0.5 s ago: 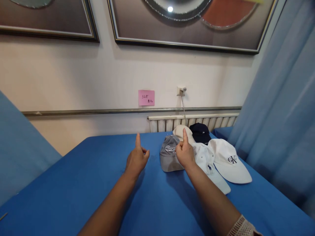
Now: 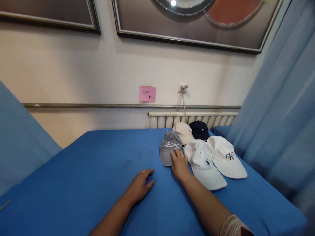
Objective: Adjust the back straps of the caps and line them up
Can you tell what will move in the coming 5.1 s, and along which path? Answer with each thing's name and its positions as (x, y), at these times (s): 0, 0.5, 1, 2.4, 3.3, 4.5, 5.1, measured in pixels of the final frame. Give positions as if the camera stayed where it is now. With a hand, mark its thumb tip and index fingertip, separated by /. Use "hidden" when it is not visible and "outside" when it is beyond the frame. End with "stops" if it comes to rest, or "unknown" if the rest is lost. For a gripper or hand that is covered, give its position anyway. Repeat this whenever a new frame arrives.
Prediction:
gray cap with white lettering: (171, 147) (141, 170) (150, 166) (159, 160) stops
left hand: (154, 181)/(155, 171) (128, 159)/(135, 156) (150, 169)/(152, 168) (152, 174)/(154, 168) (153, 174)/(153, 170) (151, 171)/(150, 169) (151, 176)/(150, 176)
right hand: (176, 165)/(170, 152) (168, 171)/(157, 166) (161, 167)/(157, 156) (156, 170)/(157, 171) (155, 170)/(156, 172) (153, 177)/(152, 169) (153, 178)/(152, 169)

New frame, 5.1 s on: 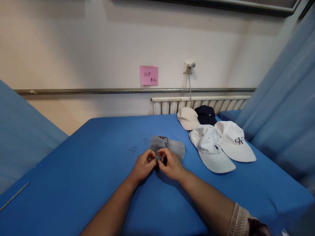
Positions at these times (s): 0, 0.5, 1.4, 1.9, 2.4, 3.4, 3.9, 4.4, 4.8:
gray cap with white lettering: (165, 146) (166, 146) (165, 146) (165, 146) (158, 150) (156, 140) (111, 145) (107, 148) (107, 148)
pale blue cap: (211, 148) (211, 148) (211, 148) (211, 148) (211, 148) (211, 148) (211, 148) (204, 140) (177, 149)
right hand: (160, 162)/(158, 153) (160, 161)/(159, 152) (158, 161)/(158, 157) (158, 165)/(155, 162) (175, 146)/(177, 141) (165, 150)/(167, 146) (167, 149)/(167, 147) (203, 139)/(216, 130) (188, 149)/(183, 140)

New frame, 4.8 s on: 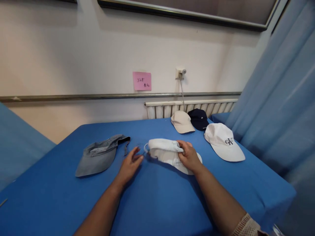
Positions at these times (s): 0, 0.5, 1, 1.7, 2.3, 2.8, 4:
pale blue cap: (171, 153) (171, 151) (171, 152) (173, 153) (174, 155) (174, 155) (168, 143)
left hand: (143, 156)/(140, 148) (150, 160)/(147, 155) (151, 161)/(149, 154) (153, 163)/(152, 154) (156, 172)/(157, 172) (152, 170)/(157, 162) (135, 152)/(127, 149)
right hand: (182, 153)/(176, 144) (163, 162)/(158, 154) (156, 170)/(157, 168) (154, 166)/(157, 168) (154, 167)/(156, 172) (155, 170)/(154, 167) (188, 141)/(185, 141)

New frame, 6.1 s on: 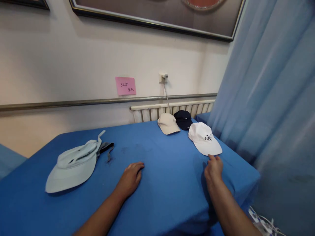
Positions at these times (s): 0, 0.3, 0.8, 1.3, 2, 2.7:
white CK cap: (204, 139) (204, 139) (182, 139) (142, 151) (145, 150) (145, 151)
left hand: (141, 172)/(147, 168) (140, 171)/(144, 168) (141, 167)/(142, 163) (121, 162)/(124, 161) (133, 165)/(131, 171) (135, 168)/(136, 169)
right hand: (204, 153)/(206, 152) (212, 150)/(214, 150) (198, 156)/(197, 155) (164, 142)/(164, 141) (140, 164)/(139, 161) (138, 166)/(135, 164)

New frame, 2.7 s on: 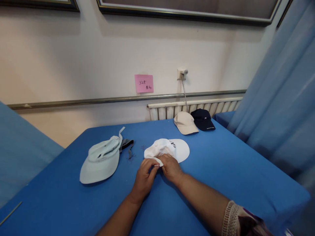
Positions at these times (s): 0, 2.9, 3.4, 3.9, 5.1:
white CK cap: (166, 149) (141, 183) (160, 145) (102, 151) (103, 153)
beige cap: (186, 123) (186, 123) (186, 123) (186, 123) (162, 143)
left hand: (158, 166)/(159, 167) (130, 155)/(141, 162) (151, 159)/(151, 155) (90, 165)/(83, 169) (144, 154)/(146, 152)
right hand: (159, 163)/(156, 162) (156, 169)/(153, 169) (173, 147)/(173, 146) (182, 145)/(185, 142) (188, 147)/(188, 145)

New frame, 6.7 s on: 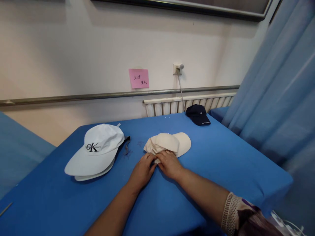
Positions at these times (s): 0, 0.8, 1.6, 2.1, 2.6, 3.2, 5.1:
beige cap: (166, 144) (166, 144) (167, 144) (167, 144) (168, 143) (170, 143) (166, 136)
left hand: (157, 165)/(160, 161) (155, 165)/(151, 167) (151, 159)/(149, 163) (155, 164)/(154, 161) (152, 162)/(153, 161) (136, 160)/(139, 155) (154, 152)/(153, 149)
right hand: (159, 163)/(155, 158) (159, 163)/(154, 161) (160, 160)/(155, 158) (160, 159)/(157, 160) (156, 164)/(154, 156) (159, 159)/(161, 155) (174, 142)/(173, 139)

